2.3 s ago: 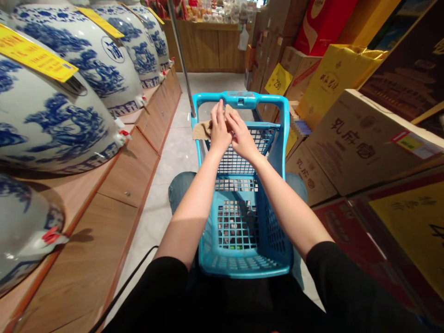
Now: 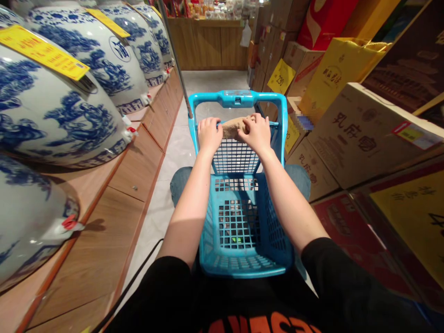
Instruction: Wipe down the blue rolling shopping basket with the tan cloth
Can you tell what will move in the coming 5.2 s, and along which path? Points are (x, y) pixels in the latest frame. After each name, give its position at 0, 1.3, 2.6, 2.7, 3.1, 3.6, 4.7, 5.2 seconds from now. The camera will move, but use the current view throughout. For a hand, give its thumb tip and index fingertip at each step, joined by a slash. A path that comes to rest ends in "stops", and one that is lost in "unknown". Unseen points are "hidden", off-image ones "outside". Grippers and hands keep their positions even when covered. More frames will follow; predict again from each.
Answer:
tan cloth: (234, 128) (242, 128) (247, 128) (243, 128) (238, 128) (238, 128) (253, 127) (252, 128)
right hand: (241, 131)/(241, 124) (250, 131)/(246, 122) (253, 131)/(249, 121) (251, 131)/(245, 122) (247, 133)/(241, 121) (247, 132)/(242, 121) (257, 128)/(255, 120) (257, 129)/(253, 121)

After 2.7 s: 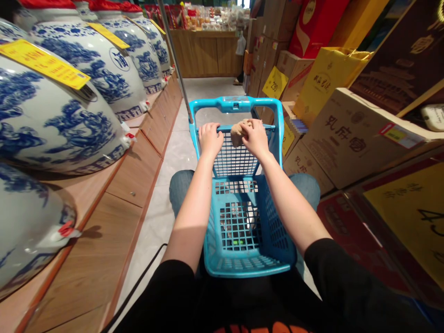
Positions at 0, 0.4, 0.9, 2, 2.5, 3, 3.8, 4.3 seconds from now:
tan cloth: (239, 132) (235, 132) (235, 132) (249, 131) (248, 132) (244, 132) (246, 132) (241, 132)
right hand: (247, 135)/(242, 126) (244, 136)/(238, 126) (243, 136)/(238, 125) (253, 132)/(251, 124) (253, 133)/(250, 125) (251, 134)/(245, 126) (252, 133)/(247, 125) (247, 135)/(243, 126)

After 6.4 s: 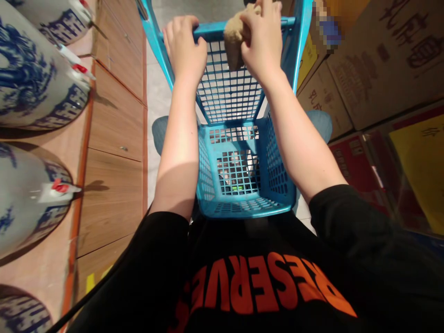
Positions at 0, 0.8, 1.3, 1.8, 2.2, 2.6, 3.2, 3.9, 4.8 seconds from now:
tan cloth: (238, 35) (250, 35) (242, 33) (240, 35) (244, 37) (242, 37) (229, 41) (231, 42) (220, 34)
blue rolling shopping basket: (237, 115) (237, 113) (236, 113) (235, 113) (237, 114) (237, 118) (236, 129) (231, 134) (223, 132)
right hand: (249, 40)/(242, 27) (259, 36)/(253, 21) (252, 41)/(245, 24) (251, 43)/(246, 22) (248, 40)/(239, 24) (245, 42)/(239, 25) (239, 50)/(230, 28) (240, 45)/(233, 27) (231, 44)/(223, 28)

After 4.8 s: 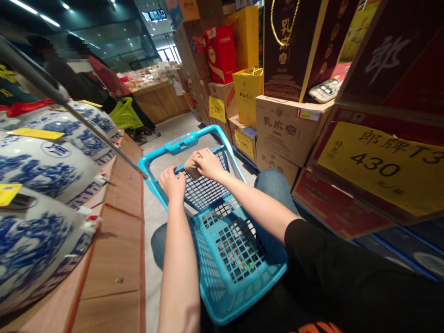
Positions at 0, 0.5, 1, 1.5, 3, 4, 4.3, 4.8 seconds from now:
tan cloth: (192, 165) (196, 165) (200, 162) (210, 157) (213, 164) (198, 165) (195, 172) (205, 166)
blue rolling shopping basket: (214, 215) (218, 212) (219, 198) (220, 197) (217, 203) (214, 197) stops
left hand: (179, 174)/(177, 167) (179, 174)/(178, 168) (179, 174)/(178, 167) (211, 188)/(212, 187) (214, 195)/(215, 191) (209, 197)/(215, 191) stops
right hand: (199, 166)/(193, 161) (202, 165)/(196, 161) (207, 162)/(200, 161) (216, 153)/(209, 153) (222, 176)/(210, 177) (201, 180)/(194, 177) (199, 180)/(193, 177) (206, 171)/(199, 165)

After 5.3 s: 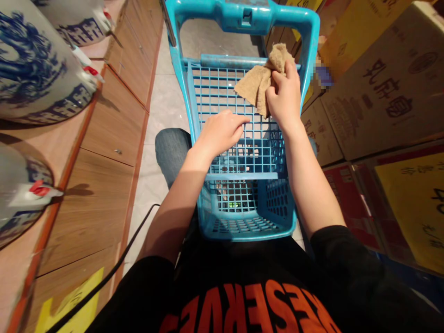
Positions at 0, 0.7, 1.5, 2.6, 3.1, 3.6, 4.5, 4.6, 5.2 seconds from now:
tan cloth: (264, 80) (244, 79) (259, 75) (258, 75) (269, 80) (258, 75) (244, 76) (231, 86) (261, 72)
right hand: (262, 88)/(251, 79) (238, 97)/(235, 83) (253, 95)/(244, 82) (251, 89)/(243, 79) (261, 94)/(254, 82) (249, 95)/(239, 85) (242, 91)/(238, 93) (237, 96)/(231, 97) (258, 79)/(246, 79)

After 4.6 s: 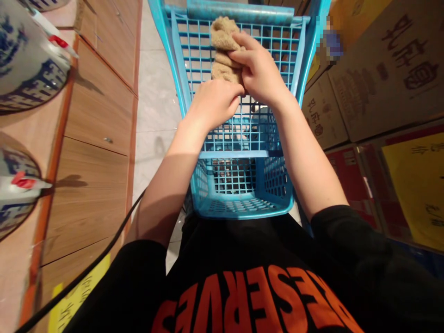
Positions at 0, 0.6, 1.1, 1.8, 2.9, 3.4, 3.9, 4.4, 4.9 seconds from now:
tan cloth: (226, 52) (263, 31) (255, 32) (233, 46) (240, 46) (253, 45) (264, 40) (255, 51) (257, 51)
left hand: (239, 98)/(248, 100) (239, 95)/(248, 97) (236, 96)/(246, 95) (235, 96)/(246, 94) (253, 103)/(249, 101) (250, 100)/(248, 102) (245, 99)/(247, 101) (247, 91)/(260, 47) (265, 89)/(261, 56)
right hand: (233, 65)/(227, 67) (259, 41)/(244, 42) (256, 56)/(242, 51) (239, 63)/(230, 64) (251, 61)/(237, 66) (260, 64)/(246, 59) (258, 58)/(246, 44) (284, 57)/(271, 49) (246, 120)/(250, 124)

